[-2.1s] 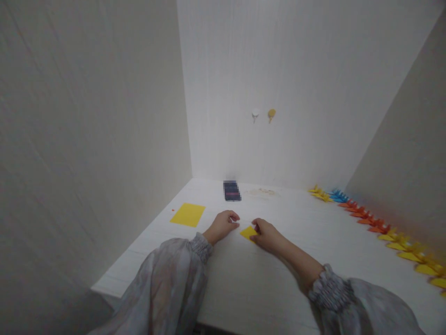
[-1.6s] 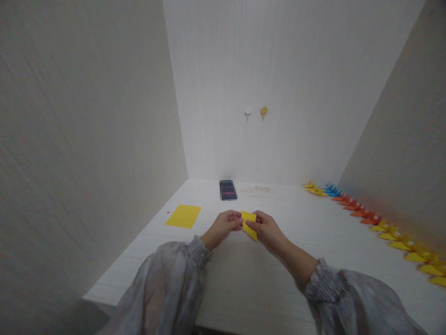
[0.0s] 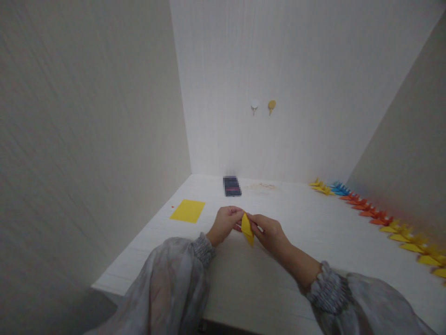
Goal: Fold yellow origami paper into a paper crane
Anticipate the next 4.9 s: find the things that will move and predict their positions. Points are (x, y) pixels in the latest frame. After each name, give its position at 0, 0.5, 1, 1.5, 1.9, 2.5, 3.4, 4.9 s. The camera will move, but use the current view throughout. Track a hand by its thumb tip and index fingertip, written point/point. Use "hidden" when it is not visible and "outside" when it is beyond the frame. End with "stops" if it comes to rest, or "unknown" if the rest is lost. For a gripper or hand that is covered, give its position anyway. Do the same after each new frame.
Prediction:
left hand: (245, 213)/(247, 216) (245, 213)/(247, 216) (243, 213)/(245, 218) (243, 210)/(245, 214) (244, 209)/(244, 214) (247, 210)/(244, 211) (250, 216)/(251, 212) (253, 219)/(255, 216)
right hand: (251, 224)/(242, 218) (251, 224)/(243, 217) (251, 225)/(241, 218) (252, 224)/(243, 218) (252, 225)/(242, 218) (253, 221)/(247, 212) (252, 218)/(252, 218) (253, 216)/(254, 222)

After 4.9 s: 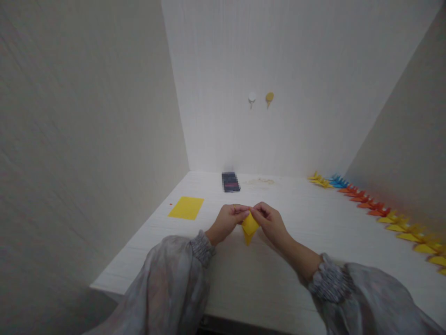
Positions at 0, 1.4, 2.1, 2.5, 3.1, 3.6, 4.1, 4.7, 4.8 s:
folded yellow origami paper: (249, 226) (249, 228) (253, 227) (255, 226) (248, 213) stops
left hand: (252, 213)/(254, 210) (250, 215)/(245, 205) (255, 223)/(245, 207) (254, 224)/(245, 208) (246, 206)/(237, 202) (242, 202)/(242, 203) stops
right hand: (252, 210)/(254, 216) (249, 211)/(250, 214) (253, 210)/(252, 213) (254, 210)/(254, 214) (251, 208)/(248, 207) (254, 210)/(247, 207) stops

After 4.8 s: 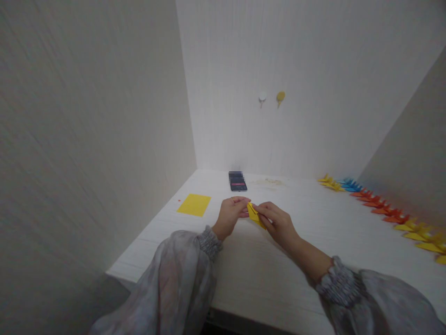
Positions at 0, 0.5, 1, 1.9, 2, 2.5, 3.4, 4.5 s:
right hand: (261, 215)/(251, 208) (261, 214)/(251, 210) (261, 215)/(250, 211) (257, 208)/(255, 210) (257, 209)/(255, 210) (256, 211)/(255, 212) (255, 209)/(255, 210) (254, 213)/(255, 217)

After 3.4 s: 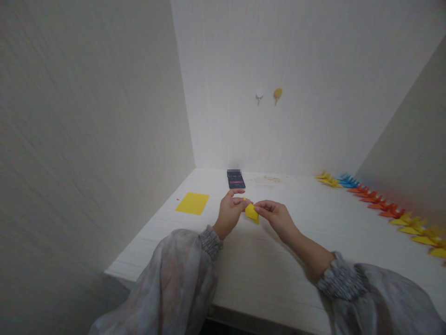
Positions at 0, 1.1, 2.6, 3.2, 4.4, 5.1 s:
left hand: (251, 201)/(245, 193) (247, 195)/(244, 192) (249, 201)/(243, 193) (258, 212)/(248, 198) (249, 203)/(242, 193) (251, 205)/(245, 196)
right hand: (255, 207)/(254, 208) (254, 211)/(255, 215) (251, 217)/(250, 217) (255, 212)/(254, 212) (257, 212)/(255, 219) (252, 213)/(253, 217)

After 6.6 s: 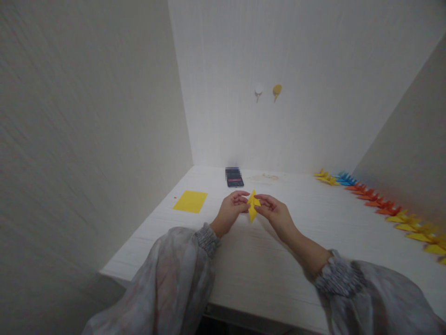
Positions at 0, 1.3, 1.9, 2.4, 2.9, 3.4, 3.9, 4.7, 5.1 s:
folded yellow origami paper: (253, 206) (252, 204) (253, 212) (251, 219) stops
left hand: (251, 206)/(250, 196) (253, 207)/(247, 200) (253, 213)/(249, 208) (246, 216)/(246, 216) (247, 220)/(248, 222) (249, 218)/(249, 220) (247, 224)/(251, 225) (244, 227)/(247, 226) (244, 224)/(246, 225)
right hand: (256, 206)/(255, 198) (255, 207)/(258, 199) (256, 211)/(257, 209) (258, 216)/(254, 218) (260, 221)/(256, 222) (255, 220)/(255, 224) (261, 223)/(255, 227) (263, 225)/(252, 225) (261, 225)/(254, 229)

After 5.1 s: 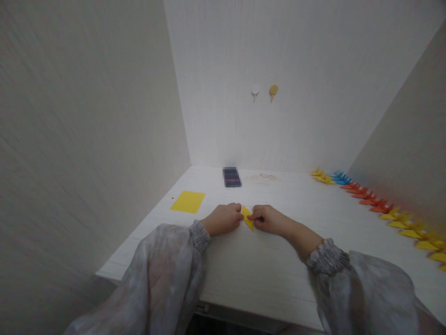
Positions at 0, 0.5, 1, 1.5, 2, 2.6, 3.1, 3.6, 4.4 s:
folded yellow origami paper: (247, 218) (248, 218) (248, 217) (248, 202) (249, 207) (248, 203) stops
left hand: (239, 221)/(242, 222) (241, 219)/(241, 221) (246, 217)/(242, 215) (244, 201)/(241, 201) (246, 207)/(242, 194) (247, 203)/(239, 198) (246, 202)/(240, 193) (247, 203)/(242, 193) (246, 201)/(238, 193)
right hand: (256, 221)/(250, 225) (257, 219)/(254, 223) (249, 217)/(250, 218) (250, 207)/(250, 196) (253, 204)/(250, 200) (253, 198)/(261, 194) (255, 198)/(259, 191) (255, 200)/(255, 194) (254, 200)/(253, 199)

